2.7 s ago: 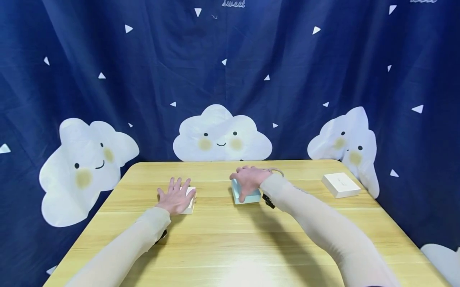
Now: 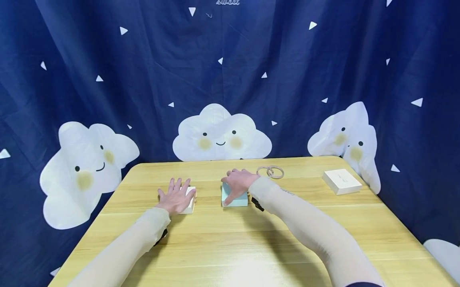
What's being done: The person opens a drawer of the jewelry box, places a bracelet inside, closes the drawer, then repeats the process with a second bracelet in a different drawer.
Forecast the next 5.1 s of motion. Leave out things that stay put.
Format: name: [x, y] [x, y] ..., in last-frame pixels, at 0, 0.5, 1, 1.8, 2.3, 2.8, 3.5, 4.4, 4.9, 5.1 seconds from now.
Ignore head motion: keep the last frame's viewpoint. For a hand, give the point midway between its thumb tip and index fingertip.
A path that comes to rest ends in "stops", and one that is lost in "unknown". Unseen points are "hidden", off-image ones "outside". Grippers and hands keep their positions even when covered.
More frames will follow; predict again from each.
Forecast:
left hand: [190, 184] [190, 185] [197, 180] [228, 179] [238, 178] stops
right hand: [221, 194] [223, 193] [234, 194] [248, 195] [250, 197] [253, 198] [254, 193] [246, 194] stops

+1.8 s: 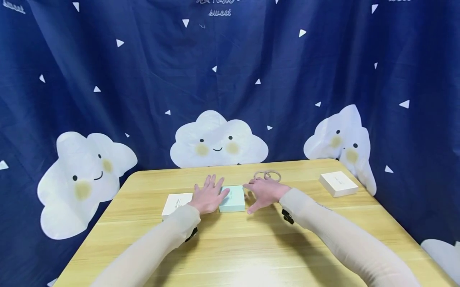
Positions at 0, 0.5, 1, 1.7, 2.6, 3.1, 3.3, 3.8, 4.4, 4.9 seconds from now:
left hand: [224, 184] [235, 183] stops
right hand: [244, 200] [247, 201] [249, 202] [251, 198] [242, 198] [244, 200] [246, 200] [248, 199] [251, 199] [255, 198]

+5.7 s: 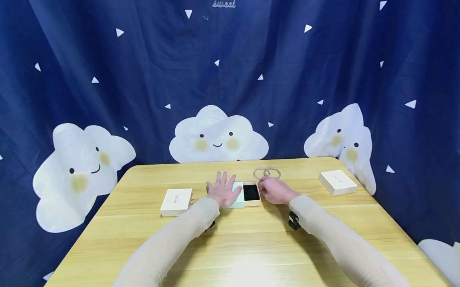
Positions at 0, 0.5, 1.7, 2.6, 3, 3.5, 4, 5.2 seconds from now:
silver bangle bracelet: [272, 173] [272, 173] [272, 173] [271, 172] [271, 173] [272, 173] [271, 174] [261, 183]
right hand: [261, 195] [260, 194] [267, 172] [267, 172] [267, 171] [268, 171] [266, 173] [255, 182]

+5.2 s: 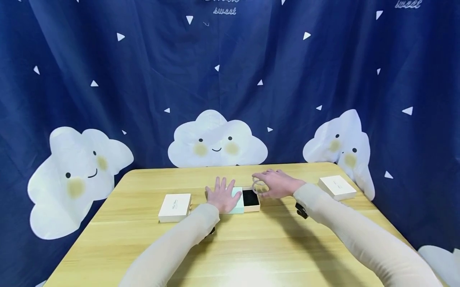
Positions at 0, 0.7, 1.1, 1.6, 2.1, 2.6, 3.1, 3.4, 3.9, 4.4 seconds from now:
silver bangle bracelet: [261, 187] [253, 193] [250, 195] stops
right hand: [255, 186] [247, 192] [245, 194] [241, 195] [240, 196] [242, 194] [250, 198] stops

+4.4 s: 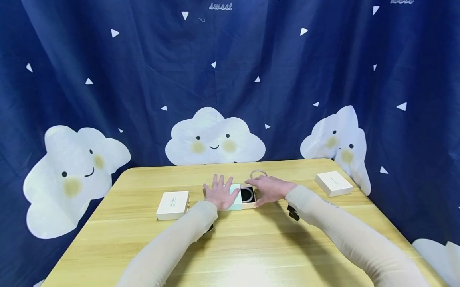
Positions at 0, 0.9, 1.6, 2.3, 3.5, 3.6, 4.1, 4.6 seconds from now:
right hand: [249, 195] [244, 194] [241, 194] [238, 194] stops

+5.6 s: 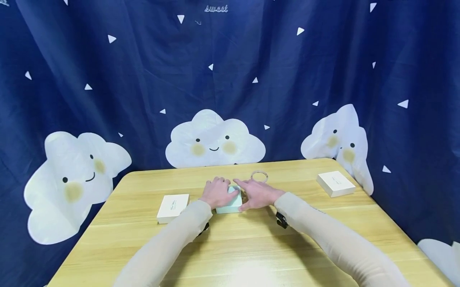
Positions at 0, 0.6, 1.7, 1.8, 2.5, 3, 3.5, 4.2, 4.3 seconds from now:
mint green jewelry box with drawer: [229, 200] [229, 200] [221, 202] [219, 202] [209, 203] [205, 205] stops
left hand: [233, 187] [233, 196] [223, 200] [221, 201] [210, 203] [207, 204] [206, 205] [212, 192] [214, 190]
right hand: [234, 195] [233, 195] [226, 196] [224, 196] [213, 199] [210, 200] [210, 202] [214, 202] [216, 201]

